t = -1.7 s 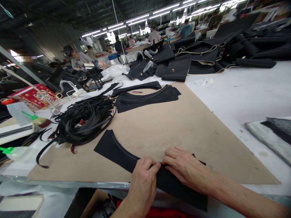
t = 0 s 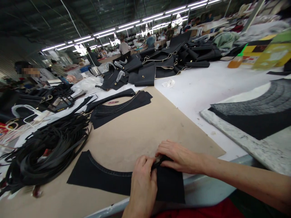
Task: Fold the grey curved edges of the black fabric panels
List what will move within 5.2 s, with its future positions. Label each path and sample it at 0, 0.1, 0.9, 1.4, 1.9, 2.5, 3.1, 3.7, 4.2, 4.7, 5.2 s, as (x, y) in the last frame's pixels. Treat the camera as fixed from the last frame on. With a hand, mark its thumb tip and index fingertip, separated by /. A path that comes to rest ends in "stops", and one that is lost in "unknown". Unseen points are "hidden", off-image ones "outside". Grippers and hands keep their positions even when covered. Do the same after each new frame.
left hand: (152, 169)/(160, 163) (152, 168)/(162, 163) (157, 181)/(162, 165) (160, 165)/(167, 158) (163, 168)/(168, 159) (165, 171)/(168, 158) (164, 172)/(170, 156) (165, 172)/(168, 158) (164, 174)/(167, 160) (164, 174)/(167, 158) (165, 174)/(169, 158)
right hand: (162, 164)/(160, 162) (163, 163)/(162, 162) (167, 160)/(165, 162) (169, 158)/(169, 159) (171, 158)/(167, 161) (180, 157)/(167, 158) (180, 155)/(173, 154) (178, 155)/(177, 157) (173, 153)/(175, 157) stops

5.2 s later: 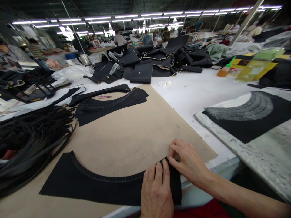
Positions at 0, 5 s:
black curved fabric panel: (117, 191) (112, 105)
black curved fabric panel: (251, 127) (271, 115)
right hand: (173, 155)/(173, 159) (236, 125)/(230, 122)

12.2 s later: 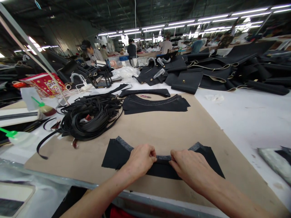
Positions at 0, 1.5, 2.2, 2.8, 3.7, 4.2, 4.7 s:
narrow black strip: (163, 162) (157, 160) (155, 161) (156, 161) (156, 162) (157, 160) (156, 159)
left hand: (155, 159)/(155, 161) (149, 157)/(150, 159) (148, 160)/(148, 159) (147, 162)/(147, 155) (148, 164)/(144, 161) (149, 158)/(147, 159) (149, 157)/(148, 159)
right hand: (174, 158)/(176, 164) (166, 158)/(169, 163) (166, 160)/(168, 165) (168, 165)/(166, 162) (167, 164)/(168, 171) (167, 156)/(170, 165) (166, 156)/(169, 164)

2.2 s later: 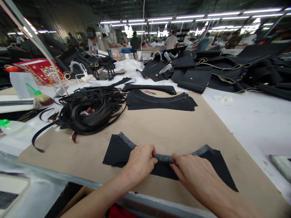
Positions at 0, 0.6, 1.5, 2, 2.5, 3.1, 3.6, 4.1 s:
left hand: (155, 162)/(156, 160) (155, 163)/(154, 155) (155, 165)/(151, 162) (157, 159)/(155, 160) (156, 158)/(155, 160) (154, 156)/(154, 159) (159, 164)/(170, 162) (158, 173)/(175, 165)
right hand: (176, 163)/(177, 167) (177, 168)/(174, 164) (177, 167)/(178, 174) (177, 159)/(180, 168) (176, 158)/(178, 167) (173, 159)/(177, 166) (176, 161)/(176, 162) (203, 158)/(208, 163)

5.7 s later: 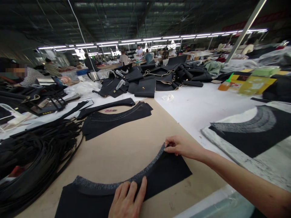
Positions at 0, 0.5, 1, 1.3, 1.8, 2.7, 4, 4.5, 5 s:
black curved fabric panel: (128, 191) (128, 191) (128, 191) (128, 191) (128, 191) (128, 191) (135, 192) (133, 192) (133, 191)
left hand: (138, 195)/(144, 179) (137, 193)/(144, 179) (139, 194)/(145, 179) (138, 197)/(145, 178) (123, 212)/(132, 194) (94, 194)/(98, 190) (103, 187)/(99, 184) (86, 184)/(85, 185) (88, 184)/(86, 182)
right hand: (165, 150)/(167, 150) (166, 150)/(167, 151) (165, 150)/(166, 146) (166, 149)/(168, 151) (136, 188)/(126, 194) (143, 187)/(126, 189) (137, 197)/(121, 191) (123, 199)/(108, 192) (124, 200)/(109, 192)

